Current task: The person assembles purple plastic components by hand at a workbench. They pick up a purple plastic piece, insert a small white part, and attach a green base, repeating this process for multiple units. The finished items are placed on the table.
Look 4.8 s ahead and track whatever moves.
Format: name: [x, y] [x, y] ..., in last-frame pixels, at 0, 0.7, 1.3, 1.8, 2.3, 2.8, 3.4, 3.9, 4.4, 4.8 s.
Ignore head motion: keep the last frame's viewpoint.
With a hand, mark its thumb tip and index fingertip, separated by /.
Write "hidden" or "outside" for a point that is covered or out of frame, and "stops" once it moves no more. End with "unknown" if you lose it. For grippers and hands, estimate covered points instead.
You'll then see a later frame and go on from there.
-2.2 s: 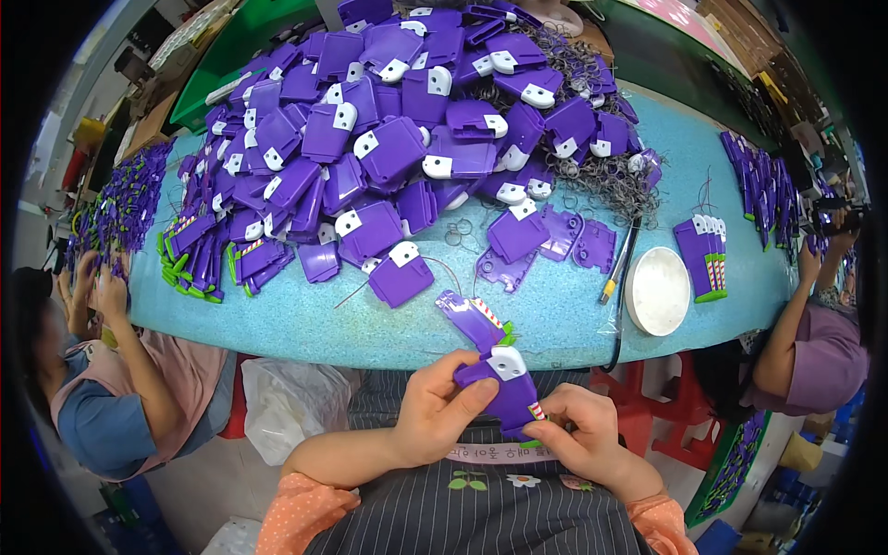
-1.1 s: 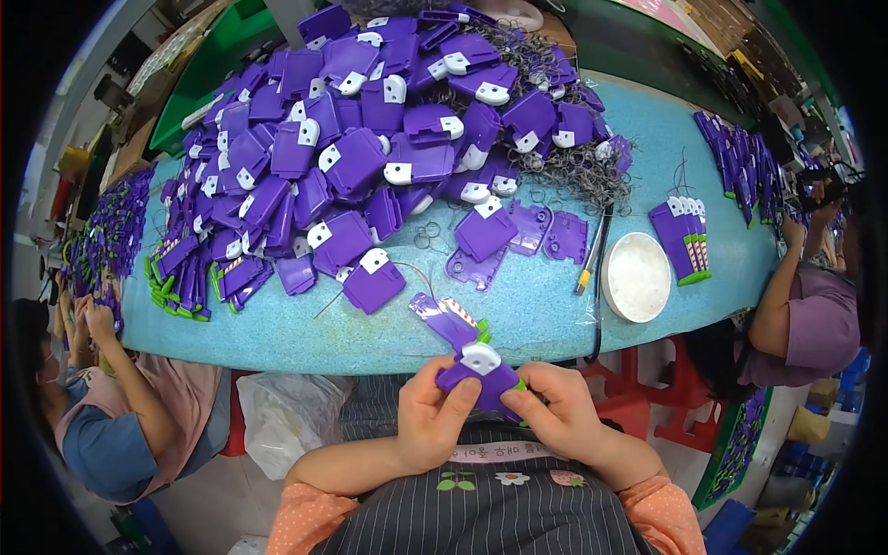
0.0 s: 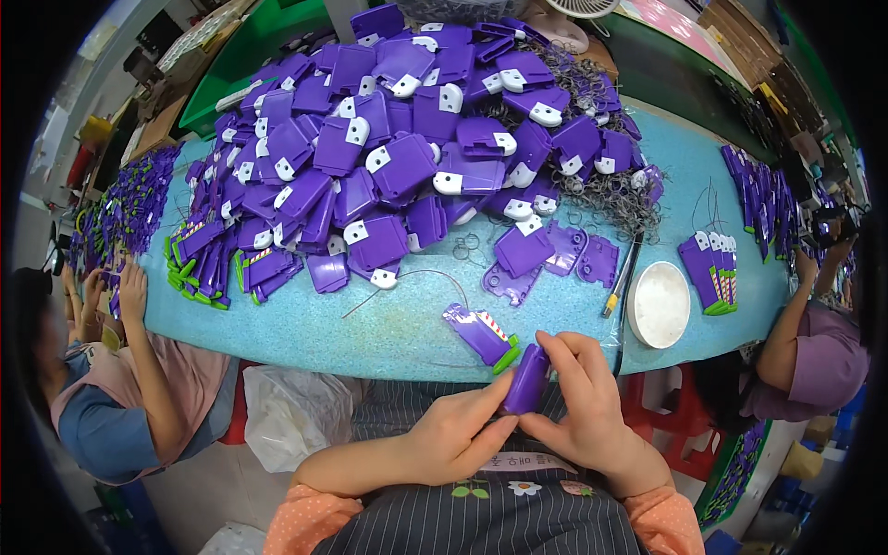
purple casing back half: [524, 380] [393, 341] [492, 408] [458, 389] [478, 406] [514, 435] [464, 390] [433, 382] [416, 377] [477, 390]
purple casing cover with white corner: [530, 377] [550, 325] stops
purple striped insert with green tip and wire: [481, 336] [482, 332] [470, 449] [465, 430] hidden hidden [449, 412] [459, 425] [444, 418] [487, 434]
small metal torsion spring: hidden hidden hidden hidden hidden hidden hidden hidden [479, 251] [669, 319]
left hand: [512, 417]/[518, 364] [393, 347]/[404, 324] [490, 415]/[507, 401] [460, 404]/[476, 373] [473, 417]/[482, 382] [493, 448]/[509, 412] [469, 403]/[465, 372] [442, 405]/[443, 361] [426, 394]/[433, 359] [473, 410]/[486, 375]
right hand: [518, 414]/[545, 337] [505, 377]/[495, 350] [506, 318]/[488, 309] [505, 386]/[504, 367] [495, 391]/[496, 355] [513, 349]/[527, 347] [490, 388]/[480, 366] [456, 389]/[453, 358] [502, 265]/[507, 256] [679, 329]/[682, 330]

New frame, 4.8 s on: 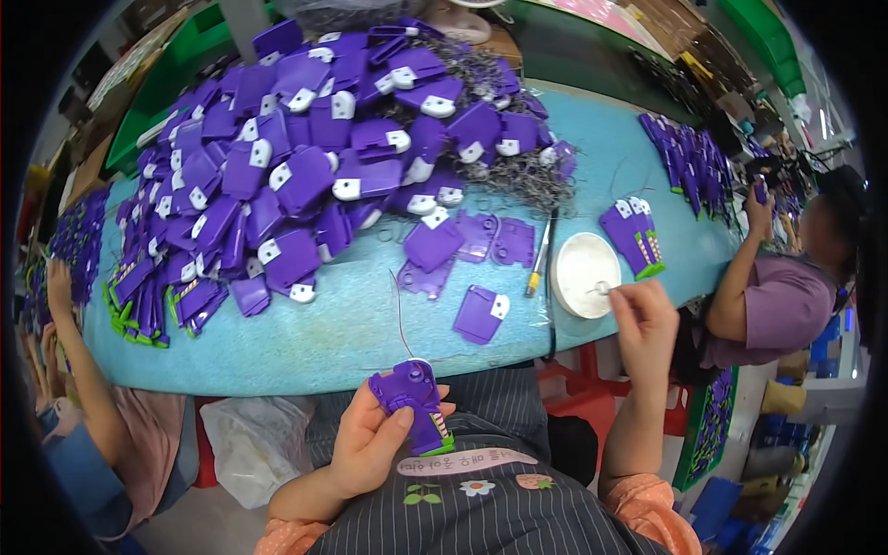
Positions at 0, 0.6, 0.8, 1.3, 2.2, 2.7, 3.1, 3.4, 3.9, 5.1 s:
purple casing back half: [405, 390] [453, 376] [457, 383] [478, 429] [433, 427] [444, 426] [436, 423] [418, 393] [428, 404] [615, 231]
purple casing cover with white corner: [480, 314] [480, 314] [480, 314] [480, 314] [440, 422] [449, 422] [440, 418] [420, 389] [429, 400] [615, 228]
purple striped insert with green tip and wire: [429, 432] [455, 424] [454, 430] [448, 446] [437, 469] [439, 463] [447, 436] [454, 410] [460, 410] [630, 263]
small metal torsion spring: [599, 289] [481, 372] [485, 378] [497, 426] hidden hidden hidden hidden hidden hidden
left hand: [410, 410]/[416, 373] [452, 403]/[467, 363] [453, 411]/[469, 374] [468, 450]/[483, 425] [445, 454]/[450, 411] [443, 442]/[447, 417] [446, 430]/[455, 402] [418, 398]/[422, 380] [443, 415]/[436, 390] [430, 426]/[430, 368]
right hand: [612, 297]/[616, 297] [501, 376]/[500, 372] [499, 385]/[499, 376] [515, 419]/[513, 401] [455, 419]/[440, 396] [468, 418]/[475, 396] [464, 434]/[466, 399] [465, 427]/[469, 412] [457, 418]/[461, 405] [456, 448]/[419, 369]

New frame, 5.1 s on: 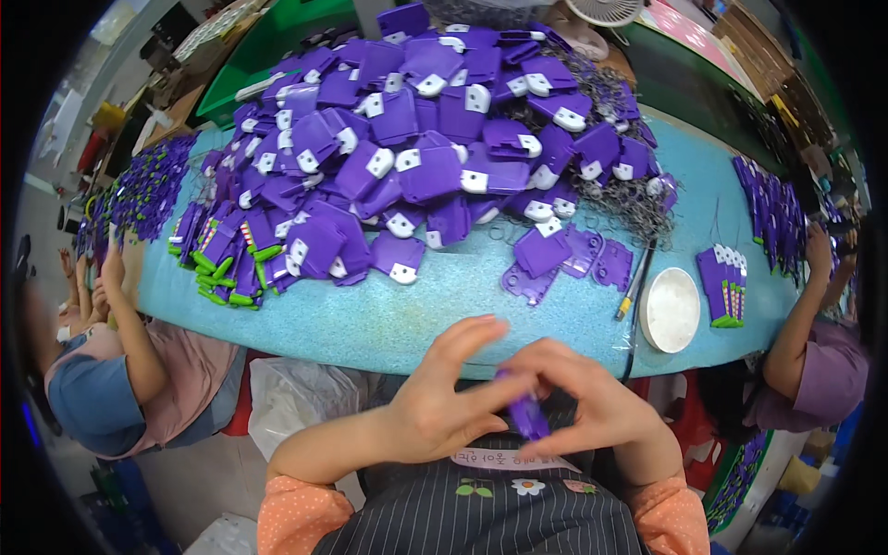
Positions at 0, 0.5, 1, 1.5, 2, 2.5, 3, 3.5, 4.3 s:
purple casing back half: [523, 412] [502, 369] [306, 316] [354, 291] [236, 226] [357, 271] [399, 331] [471, 346] [501, 379]
purple casing cover with white corner: [529, 411] [515, 369] [571, 291] stops
purple striped insert with green tip and wire: hidden hidden hidden hidden hidden [419, 320] [587, 321] [487, 398] [492, 416]
left hand: [506, 427]/[523, 371] [492, 399]/[502, 343] [300, 323]/[296, 298] [330, 302]/[315, 260] [225, 235]/[223, 231] [343, 277]/[336, 253] [383, 348]/[398, 321] [469, 357]/[492, 333] [498, 396]/[506, 371]
right hand: [524, 452]/[510, 370] [503, 393]/[523, 341] [481, 366]/[504, 286] [474, 312]/[467, 262] [307, 283]/[301, 264] [436, 338]/[416, 306] [559, 344]/[576, 307] [527, 384]/[511, 354] [593, 393]/[573, 385]

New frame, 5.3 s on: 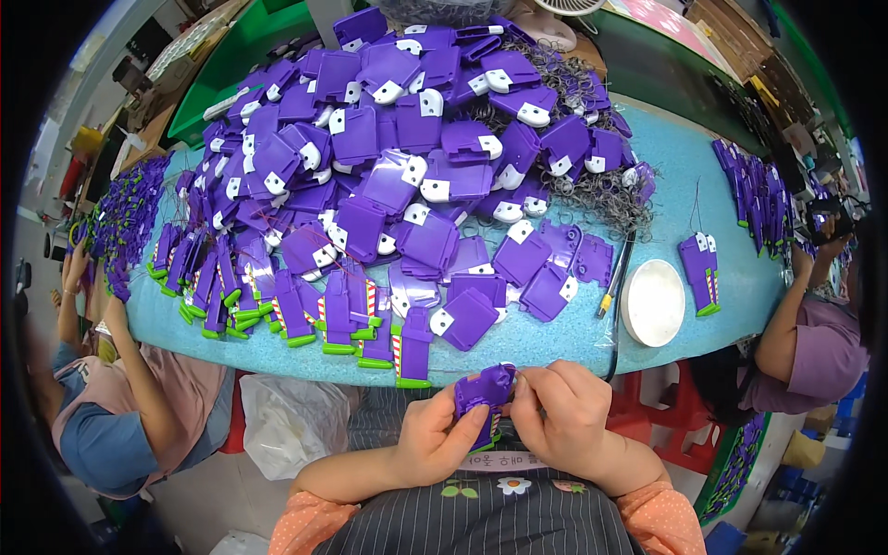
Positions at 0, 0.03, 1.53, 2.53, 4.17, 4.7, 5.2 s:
purple casing back half: [486, 390] [486, 390] [497, 396] [488, 376] [502, 378] [527, 393] [492, 435]
purple striped insert with green tip and wire: [484, 429] [485, 429] hidden [504, 427] [504, 428] [511, 439] [494, 470]
small metal torsion spring: hidden hidden hidden hidden [654, 324] [548, 390] [509, 432]
left hand: [481, 410]/[493, 379] [481, 411]/[493, 381] [487, 406]/[490, 376] [483, 405]/[498, 366] [503, 403]/[517, 369] [517, 417]/[537, 383] [491, 456]/[515, 433]
right hand: [521, 384]/[528, 381] [522, 384]/[529, 382] [510, 396]/[504, 363] [505, 387]/[491, 333] [662, 337]/[662, 338] [564, 394]/[568, 387] [550, 337]/[570, 330]

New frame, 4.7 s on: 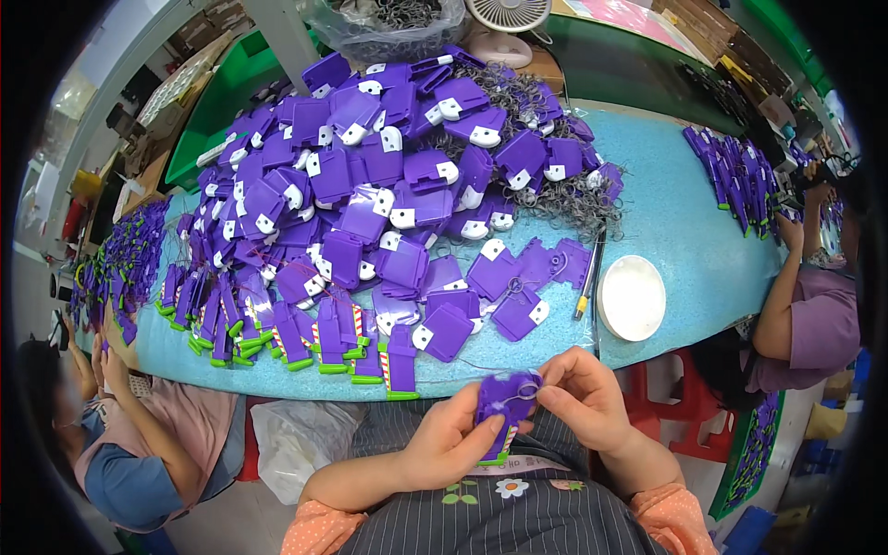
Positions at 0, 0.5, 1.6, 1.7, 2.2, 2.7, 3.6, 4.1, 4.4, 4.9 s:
purple casing back half: [508, 397] [479, 439] [490, 436] [489, 435] [498, 437] [488, 428] [467, 394] [485, 403] [485, 405] [526, 425]
purple casing cover with white corner: [520, 314] [520, 314] [483, 429] [482, 429] [494, 433] [484, 423] [465, 388] [485, 399] [484, 401] [527, 421]
purple striped insert with green tip and wire: [497, 441] [484, 472] [489, 477] [488, 476] [491, 476] [488, 462] [511, 419] [514, 416] [511, 418] [498, 432]
small metal torsion spring: [526, 393] [495, 435] hidden hidden hidden hidden hidden hidden hidden hidden
left hand: [500, 420]/[518, 388] [479, 459]/[502, 436] [493, 466]/[503, 431] [495, 466]/[504, 433] [494, 453]/[500, 437] [487, 446]/[496, 423] [468, 400]/[471, 378] [486, 409]/[484, 395] [491, 415]/[486, 398] [508, 450]/[490, 424]
right hand: [542, 395]/[546, 388] [527, 343]/[546, 334] [506, 432]/[500, 406] [504, 432]/[499, 406] [515, 432]/[520, 406] [503, 431]/[519, 418] [511, 437]/[516, 427] [503, 429]/[506, 420] [498, 431]/[497, 417] [531, 429]/[530, 413]

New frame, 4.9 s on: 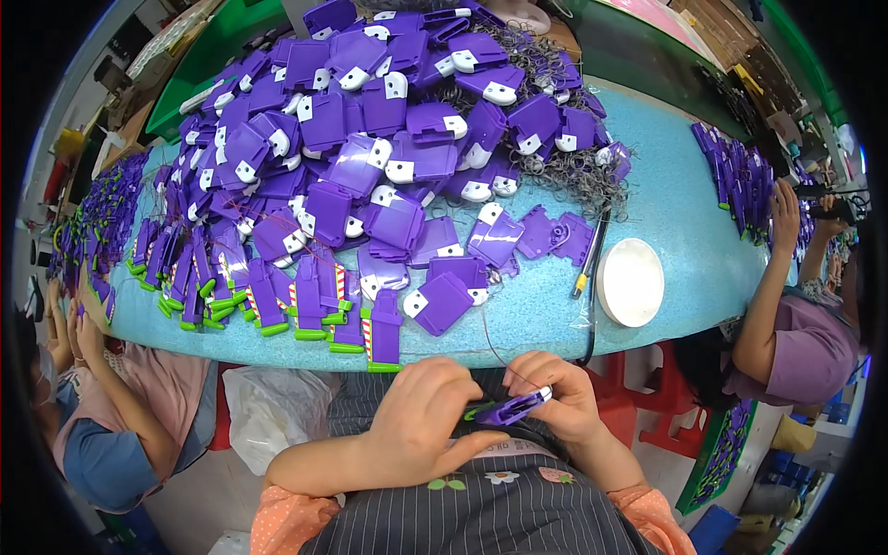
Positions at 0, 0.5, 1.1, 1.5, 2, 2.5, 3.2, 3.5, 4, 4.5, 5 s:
purple casing back half: [518, 408] [571, 378] [686, 257] [683, 250] stops
purple casing cover with white corner: [520, 405] [573, 375] [686, 254] stops
purple striped insert with green tip and wire: [484, 413] [546, 411] [641, 334] [685, 286] stops
purple casing back half: [438, 305] [438, 305] [471, 379] [487, 431] [442, 372] [330, 322] [409, 369] [456, 390] [442, 378] [460, 396] [448, 372]
purple casing cover with white corner: [438, 302] [438, 302] [472, 374] [492, 430] [504, 357] [522, 311] stops
purple striped insert with green tip and wire: [383, 332] [383, 332] [383, 332] [383, 332] [383, 332] [404, 326] [403, 415] [432, 435] [442, 422] [434, 409] [427, 396]
left hand: [496, 434]/[480, 406] [498, 435]/[480, 385] [456, 401]/[472, 345] [474, 429]/[490, 350] [423, 389]/[432, 363] [324, 323]/[337, 304] [403, 375]/[418, 354] [447, 390]/[462, 375] [439, 399]/[454, 366] [462, 411]/[466, 377] [447, 387]/[442, 356]
right hand: [520, 412]/[520, 395] [581, 382]/[566, 360] [686, 255]/[702, 245] [503, 458]/[480, 375] [494, 381]/[522, 310] [415, 381]/[411, 353] [519, 349]/[503, 319] [486, 325]/[477, 300] [477, 369]/[488, 364] [471, 380]/[475, 370] [470, 377]/[467, 351]

